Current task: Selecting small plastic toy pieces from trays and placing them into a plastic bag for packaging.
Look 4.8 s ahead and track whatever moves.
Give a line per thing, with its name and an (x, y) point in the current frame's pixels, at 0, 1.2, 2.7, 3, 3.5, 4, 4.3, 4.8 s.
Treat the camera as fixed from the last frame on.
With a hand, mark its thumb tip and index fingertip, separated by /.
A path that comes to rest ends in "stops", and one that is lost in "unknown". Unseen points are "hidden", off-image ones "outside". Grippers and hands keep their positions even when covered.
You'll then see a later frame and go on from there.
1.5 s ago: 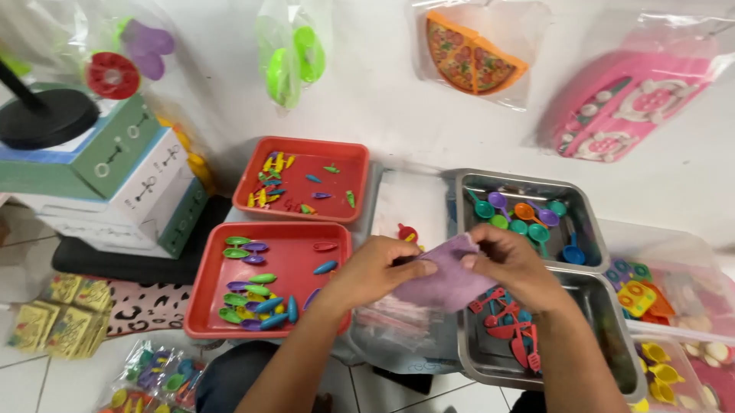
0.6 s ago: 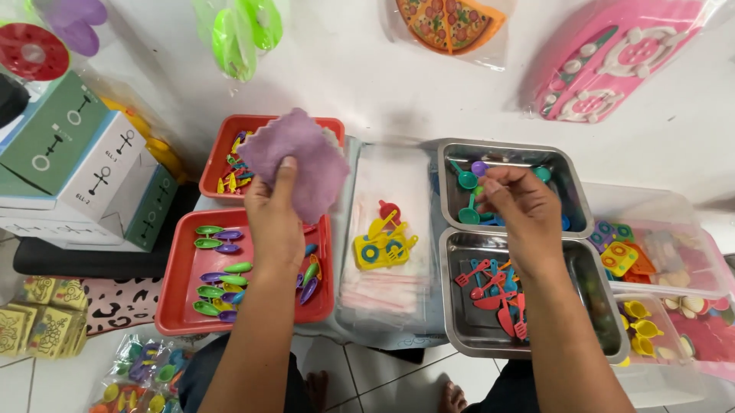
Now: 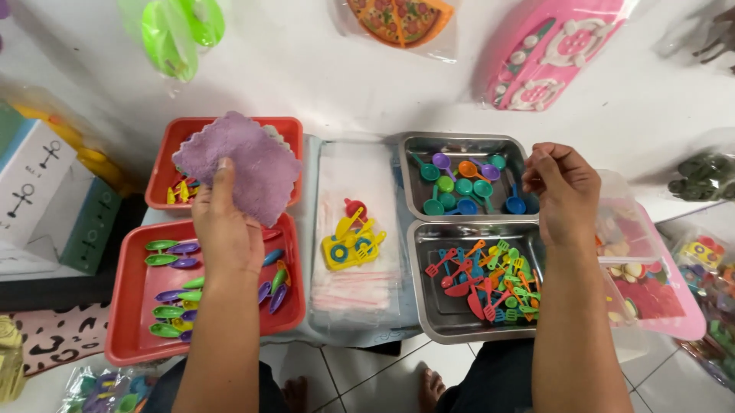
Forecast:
purple cloth: (243, 163) (324, 185) (348, 205) (369, 207) (378, 231) (385, 241) (384, 237) (322, 202)
purple toy pan: (441, 162) (414, 154) (352, 204) (370, 199) hidden hidden hidden (392, 239)
left hand: (224, 160)/(227, 149) (318, 186)/(328, 186) (342, 203)/(353, 221) (364, 211)/(365, 230) (377, 239)/(388, 220) (391, 227)/(388, 235) (387, 230)/(373, 249) (268, 162)/(337, 169)
right hand: (538, 152)/(534, 152) (433, 173)/(431, 166) (374, 239)/(360, 219) (376, 237)/(363, 221) (397, 220)/(388, 205) (410, 209)/(407, 199) (410, 209)/(407, 195) (400, 232)/(395, 229)

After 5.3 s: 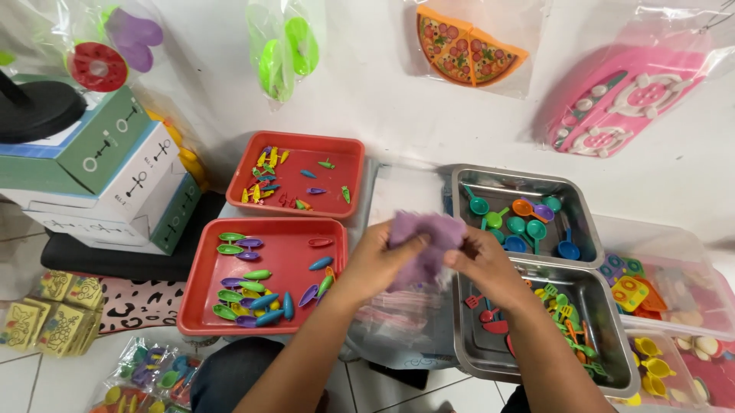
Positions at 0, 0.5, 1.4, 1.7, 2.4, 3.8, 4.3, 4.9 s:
purple cloth: (425, 244) (444, 265) (479, 231) (476, 235) (470, 238) (438, 250) (434, 249) (425, 232)
left hand: (434, 237)/(433, 235) (431, 264)/(426, 261) (280, 151)/(278, 146) (288, 160)/(290, 157) (300, 164)/(303, 150) (432, 248)/(441, 245) (424, 249)/(437, 246) (429, 252)/(431, 234)
right hand: (439, 253)/(428, 242) (462, 260)/(464, 252) (492, 219)/(486, 206) (489, 224)/(484, 216) (482, 226)/(477, 223) (439, 245)/(445, 233) (431, 251)/(441, 238) (442, 238)/(435, 229)

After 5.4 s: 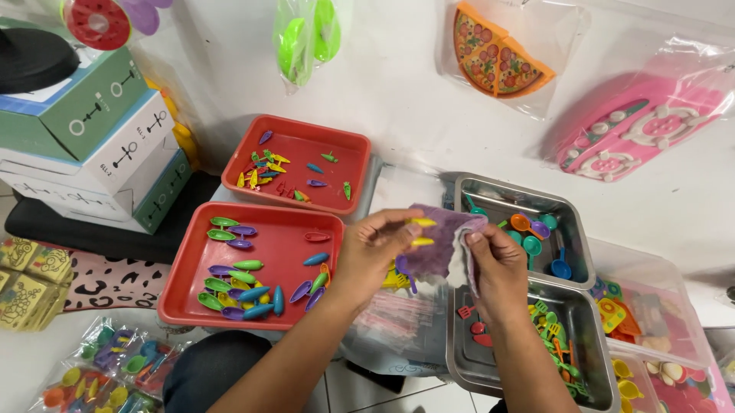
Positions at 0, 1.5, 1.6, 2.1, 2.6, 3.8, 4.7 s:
purple cloth: (446, 242) (447, 256) (443, 255) (456, 286) (489, 227) (494, 233) (437, 259)
yellow toy corn piece: (421, 232) (444, 231) (441, 234) (456, 246) hidden hidden hidden
left hand: (422, 225)/(424, 209) (436, 250)/(421, 204) (433, 247)/(419, 208) (448, 259)/(442, 234) (396, 247)/(400, 243) (250, 272)/(250, 258) (433, 270)/(428, 258)
right hand: (468, 234)/(462, 232) (441, 244)/(447, 245) (438, 244)/(441, 247) (451, 260)/(445, 262) (547, 211)/(504, 210) (513, 216)/(514, 214) (456, 256)/(438, 241)

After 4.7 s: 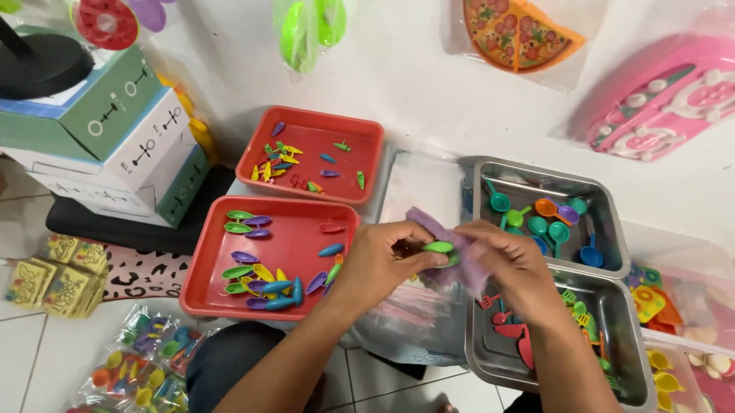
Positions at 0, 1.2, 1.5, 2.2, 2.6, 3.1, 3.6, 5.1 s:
purple cloth: (451, 252) (452, 262) (453, 256) (444, 247) (462, 281) (467, 270) (469, 269) (517, 218)
green toy vegetable piece: (439, 248) (448, 249) (451, 249) (445, 227) (440, 276) (447, 253) (442, 247) hidden
left hand: (447, 265)/(441, 252) (432, 270)/(448, 251) (440, 251)/(444, 241) (430, 234)/(429, 223) (445, 259)/(451, 245) (451, 263)/(450, 237) (446, 262)/(446, 235) (414, 243)/(415, 234)
right hand: (472, 249)/(453, 233) (441, 251)/(454, 257) (457, 259)/(461, 249) (445, 238)/(451, 229) (462, 233)/(458, 272) (460, 226)/(461, 256) (460, 236)/(454, 249) (533, 209)/(535, 202)

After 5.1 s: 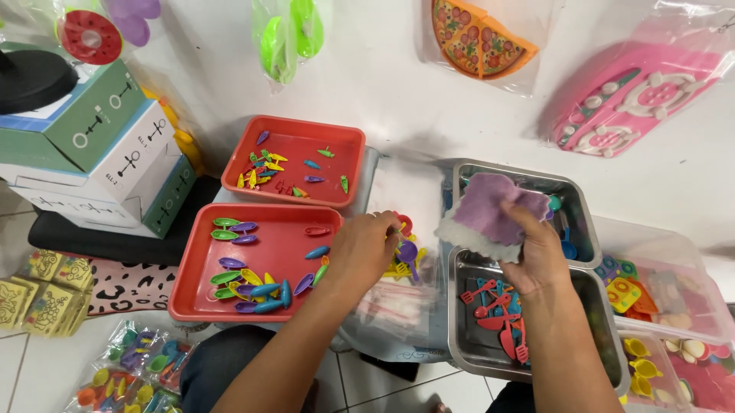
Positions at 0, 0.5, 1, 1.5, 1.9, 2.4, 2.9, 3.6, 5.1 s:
purple cloth: (491, 213) (433, 241) (420, 240) (433, 238) (430, 240) (474, 186) (439, 176) stops
yellow toy stove: (399, 270) (399, 270) (399, 270) (399, 270) (399, 270) (399, 270) (392, 263) (394, 235) (393, 212)
red toy pan: (403, 225) (403, 225) (403, 225) (403, 225) (403, 225) (403, 225) (388, 220) (390, 183) (390, 183)
clear plastic zip bag: hidden hidden hidden hidden hidden hidden hidden (386, 286) (310, 208)
left hand: (396, 241)/(396, 232) (429, 234)/(420, 241) (411, 234)/(404, 222) (407, 229)/(406, 224) (397, 235)/(394, 235) (374, 236)/(374, 212) (365, 279)/(378, 212) (355, 251)/(375, 224) (264, 170)/(272, 170)
right hand: (505, 203)/(507, 197) (433, 225)/(436, 239) (446, 220)/(440, 234) (452, 233)/(452, 222) (455, 218)/(450, 228) (484, 178)/(484, 163) (390, 285)/(382, 249) (404, 278)/(408, 275) (403, 259)/(406, 239)

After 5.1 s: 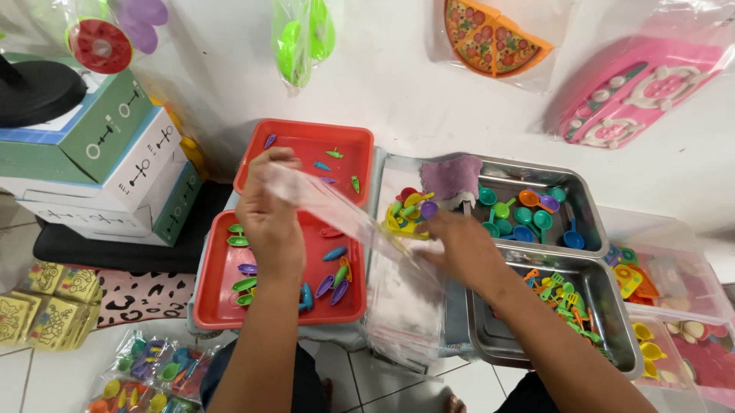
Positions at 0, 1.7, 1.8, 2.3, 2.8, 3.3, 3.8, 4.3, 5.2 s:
yellow toy stove: (407, 223) (407, 223) (407, 223) (407, 223) (407, 223) (407, 223) (416, 210) (405, 206) (402, 207)
clear plastic zip bag: (339, 212) (456, 209) (461, 211) (433, 225) (437, 256) (349, 205) (371, 239) stops
left hand: (293, 177)/(299, 176) outside/(509, 362) (515, 334)/(439, 263) (427, 221)/(432, 206) (447, 256)/(448, 239) (351, 188)/(353, 183) (373, 195)/(374, 190) (364, 194)/(369, 186) (362, 196)/(367, 190)
right hand: (420, 258)/(422, 238) (462, 232)/(459, 202) (463, 237)/(458, 205) (440, 280)/(426, 255) (486, 316)/(416, 280) (418, 323)/(393, 292) (420, 232)/(425, 173) (419, 226)/(417, 175) (414, 232)/(420, 197)

